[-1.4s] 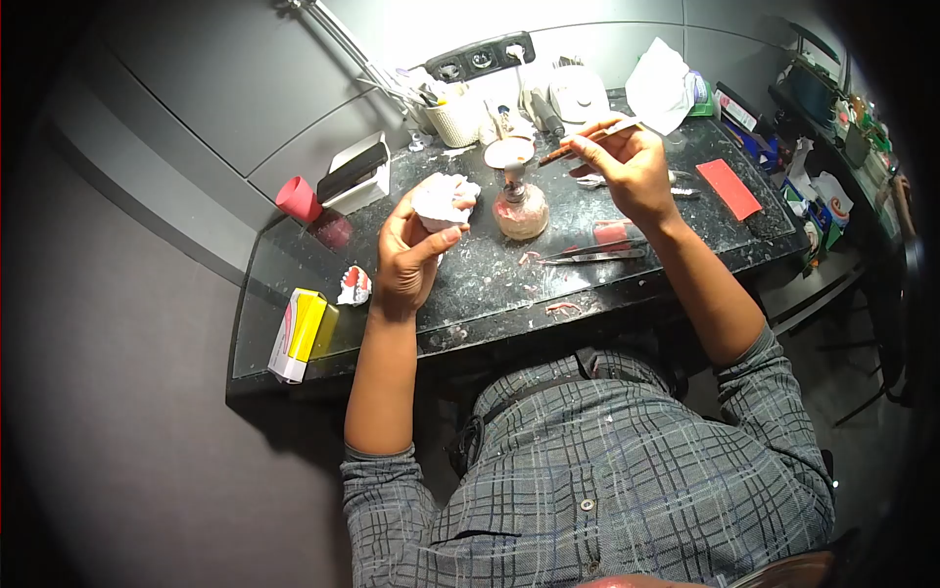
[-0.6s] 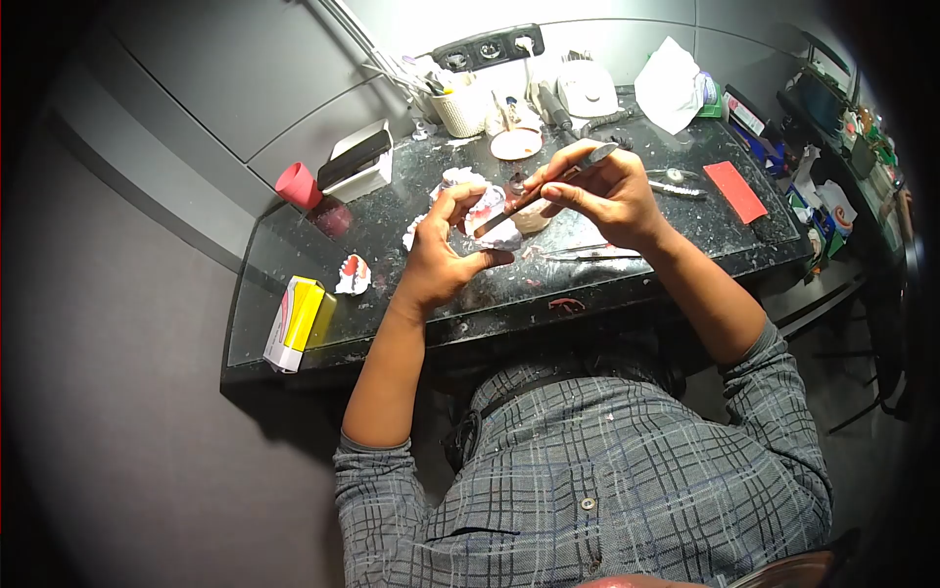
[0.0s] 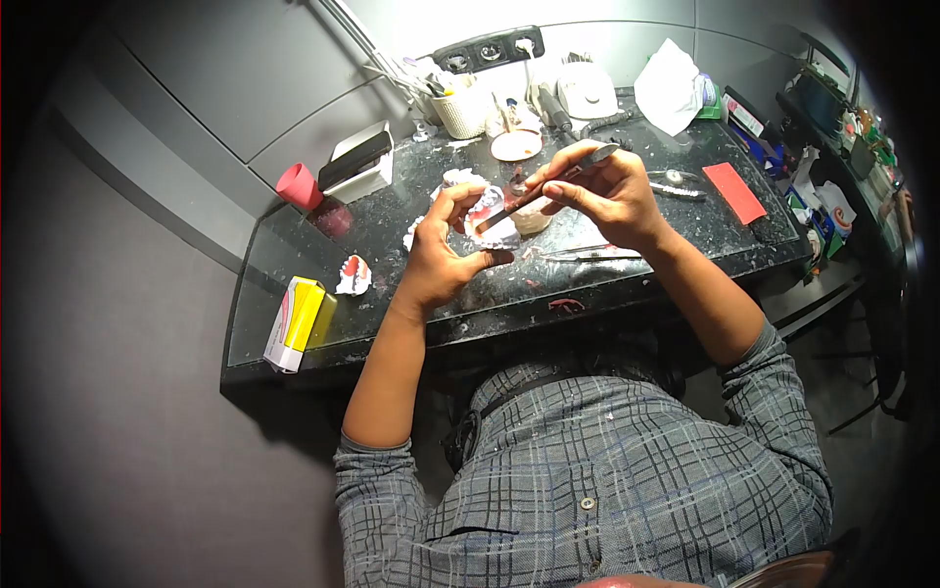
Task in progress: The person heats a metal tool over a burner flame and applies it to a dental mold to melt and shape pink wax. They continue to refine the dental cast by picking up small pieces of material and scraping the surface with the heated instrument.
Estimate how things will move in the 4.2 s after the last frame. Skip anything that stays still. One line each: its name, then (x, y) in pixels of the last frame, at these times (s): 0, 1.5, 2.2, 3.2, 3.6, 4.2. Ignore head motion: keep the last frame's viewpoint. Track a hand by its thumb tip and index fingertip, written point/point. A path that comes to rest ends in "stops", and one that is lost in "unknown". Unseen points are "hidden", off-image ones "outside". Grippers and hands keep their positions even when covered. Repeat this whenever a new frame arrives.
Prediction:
white dental cast with pink wax: (489, 219) (491, 219) (488, 220) (472, 211) (439, 188) (432, 183)
wax knife with wooden handle: (545, 190) (544, 185) (543, 184) (588, 146) (563, 206) (560, 226)
left hand: (502, 256)/(486, 189) (515, 256)/(487, 194) (506, 256)/(481, 187) (498, 240)/(470, 179) (462, 220)/(424, 154) (412, 203)/(420, 156)
right hand: (554, 183)/(544, 175) (551, 182)/(544, 171) (554, 176)/(547, 169) (585, 129)/(580, 136) (550, 173)/(557, 187) (541, 196)/(551, 211)

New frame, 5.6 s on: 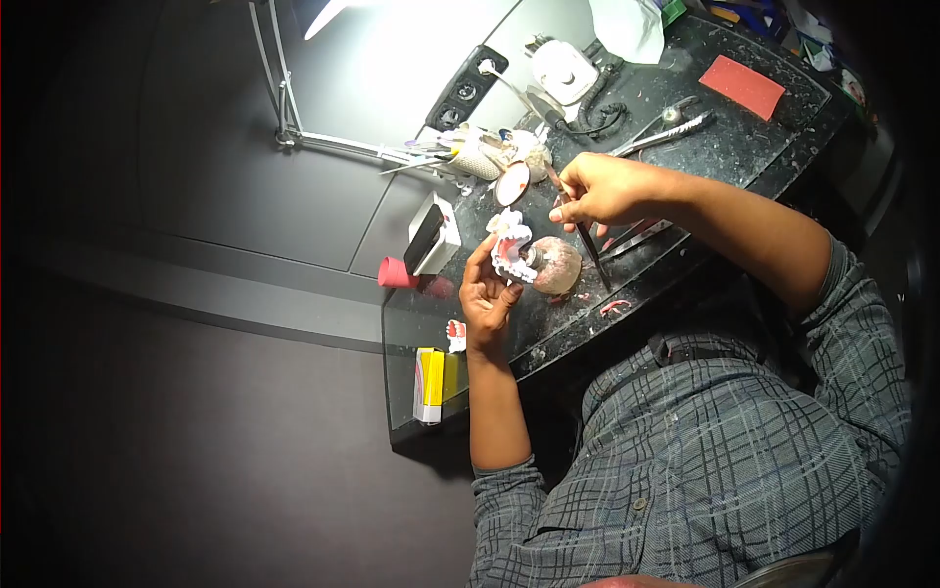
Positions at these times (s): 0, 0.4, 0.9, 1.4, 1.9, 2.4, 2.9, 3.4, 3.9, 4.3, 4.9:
white dental cast with pink wax: (510, 254) (510, 257) (456, 255) (456, 257) (468, 339) (468, 302) (472, 273) (470, 257) (480, 253) (498, 257) (504, 252)
wax knife with wooden handle: (579, 225) (580, 225) (577, 218) (578, 219) (582, 209) (584, 205) stops
left hand: (523, 279)/(492, 229) (524, 282)/(493, 231) (441, 280)/(446, 243) (424, 274)/(448, 247) (402, 367)/(445, 300) (424, 318)/(453, 270) (489, 281)/(462, 262) (491, 271)/(463, 243) (506, 271)/(465, 240) (517, 277)/(477, 242) (515, 281)/(485, 243)
right hand: (551, 213)/(577, 214) (550, 214)/(577, 214) (554, 211)/(576, 208) (551, 209)/(580, 202) (555, 195)/(572, 195) (556, 188)/(576, 190) stops

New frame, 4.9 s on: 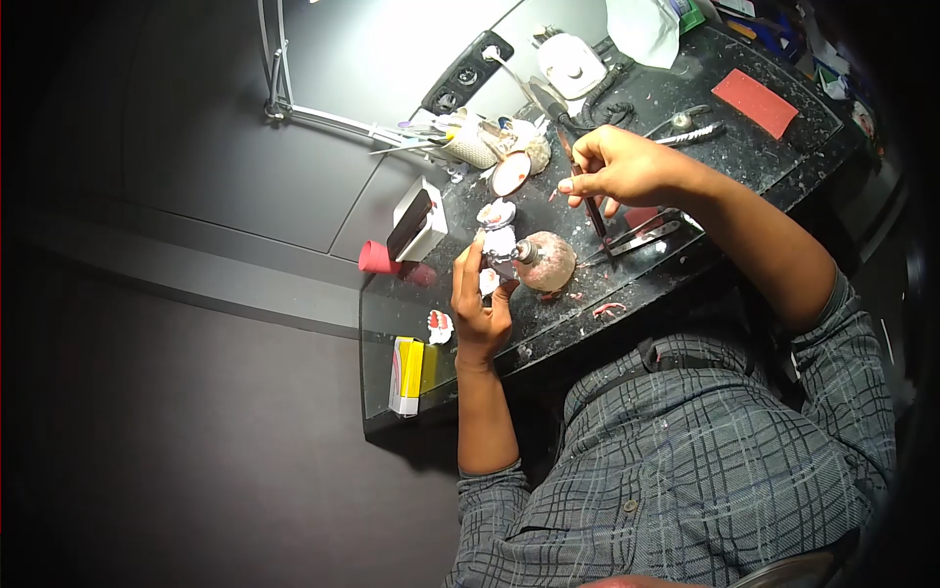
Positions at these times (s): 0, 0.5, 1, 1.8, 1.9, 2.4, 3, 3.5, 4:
white dental cast with pink wax: (498, 244) (467, 247) (469, 251) (492, 241) (491, 248) (465, 270) (489, 238) (444, 263) (469, 257)
left hand: (506, 275)/(478, 233) (478, 267)/(467, 237) (462, 272)/(469, 244) (501, 269)/(476, 225) (497, 271)/(476, 229) (424, 271)/(469, 265) (459, 235)/(484, 239) (466, 281)/(440, 253) (431, 271)/(452, 240)

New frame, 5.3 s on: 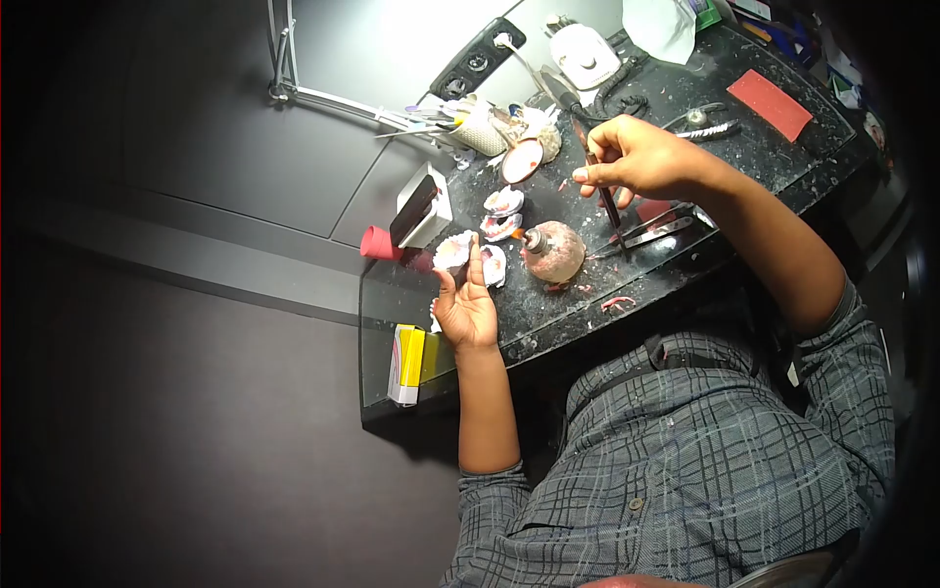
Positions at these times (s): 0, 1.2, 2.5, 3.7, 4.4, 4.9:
white dental cast with pink wax: (454, 251) (513, 240) (466, 355) (466, 353) (487, 301) (509, 298)
wax knife with wooden handle: (604, 188) (602, 187) (601, 188) (601, 188) (572, 115) (559, 120)
left hand: (432, 265)/(444, 236) (553, 257)/(490, 243) (399, 430)/(440, 306) (378, 381)/(453, 309) (439, 314)/(482, 277) (463, 310)/(504, 276)
right hand: (573, 173)/(603, 171) (573, 173)/(601, 170) (575, 170)/(599, 168) (573, 171)/(603, 169) (577, 92)/(571, 95) (566, 106)/(560, 101)

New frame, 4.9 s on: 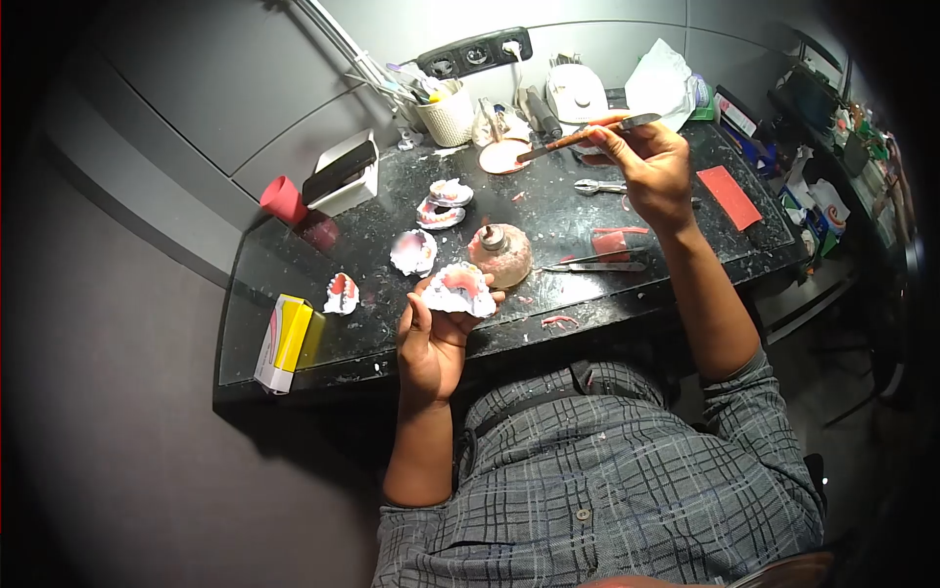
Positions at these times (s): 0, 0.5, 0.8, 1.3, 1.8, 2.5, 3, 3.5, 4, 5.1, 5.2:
white dental cast with pink wax: (458, 290) (459, 288) (462, 292) (466, 300) (464, 304) (463, 304) (467, 308) (466, 310) hidden (462, 291) (459, 292)
wax knife with wooden handle: (583, 135) (563, 159) (552, 175) (543, 217) (540, 226) (541, 226) (561, 176) (567, 168) (562, 173) stops
left hand: (403, 291)/(455, 265) (404, 283)/(461, 264) (408, 280)/(468, 272) (414, 280)/(471, 278) stops
right hand: (599, 128)/(593, 120) (583, 141)/(573, 138) (570, 159)/(560, 153) (557, 209)/(541, 193) (555, 221)/(546, 203) (558, 219)/(555, 201) (579, 159)/(571, 154) (581, 148)/(573, 150) (576, 160)/(571, 155) (571, 165)/(566, 165) (570, 166)/(567, 164)

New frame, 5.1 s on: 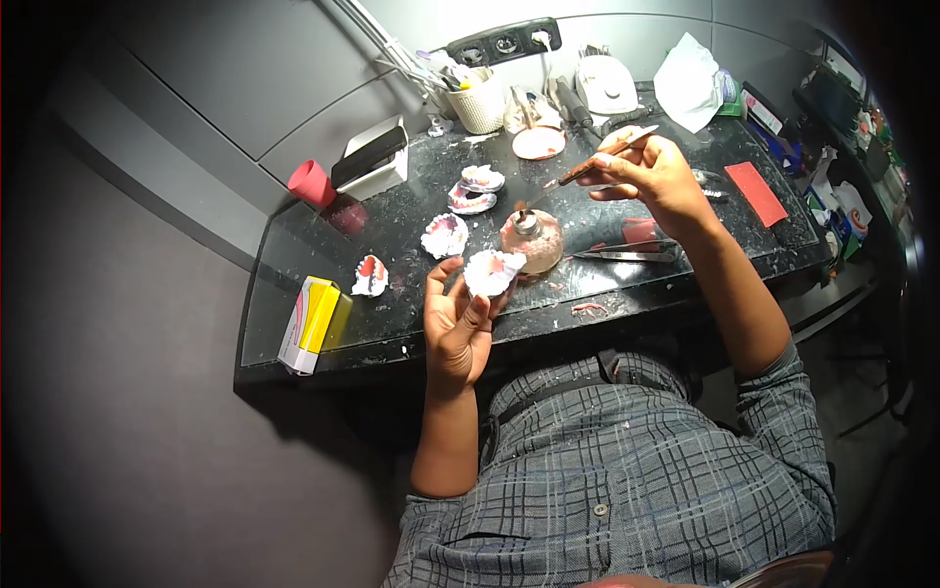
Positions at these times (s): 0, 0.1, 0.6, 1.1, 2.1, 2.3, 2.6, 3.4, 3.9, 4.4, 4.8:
white dental cast with pink wax: (492, 273) (489, 275) (492, 277) (495, 280) (453, 294) (454, 289) (438, 261) (496, 274) (502, 260) (512, 264) (513, 266)
wax knife with wooden handle: (590, 165) (589, 165) (591, 166) (590, 168) (589, 168) (591, 168) (597, 165) (629, 125) (622, 128) (594, 158) (582, 199)
right hand: (602, 152)/(597, 152) (602, 153)/(598, 152) (602, 154)/(599, 151) (600, 156)/(599, 154) (599, 162)/(597, 154) (600, 162)/(594, 155) (603, 161)/(596, 154) (633, 118)/(627, 116) (627, 123)/(620, 120) (605, 149)/(599, 143) (595, 191)/(586, 180)

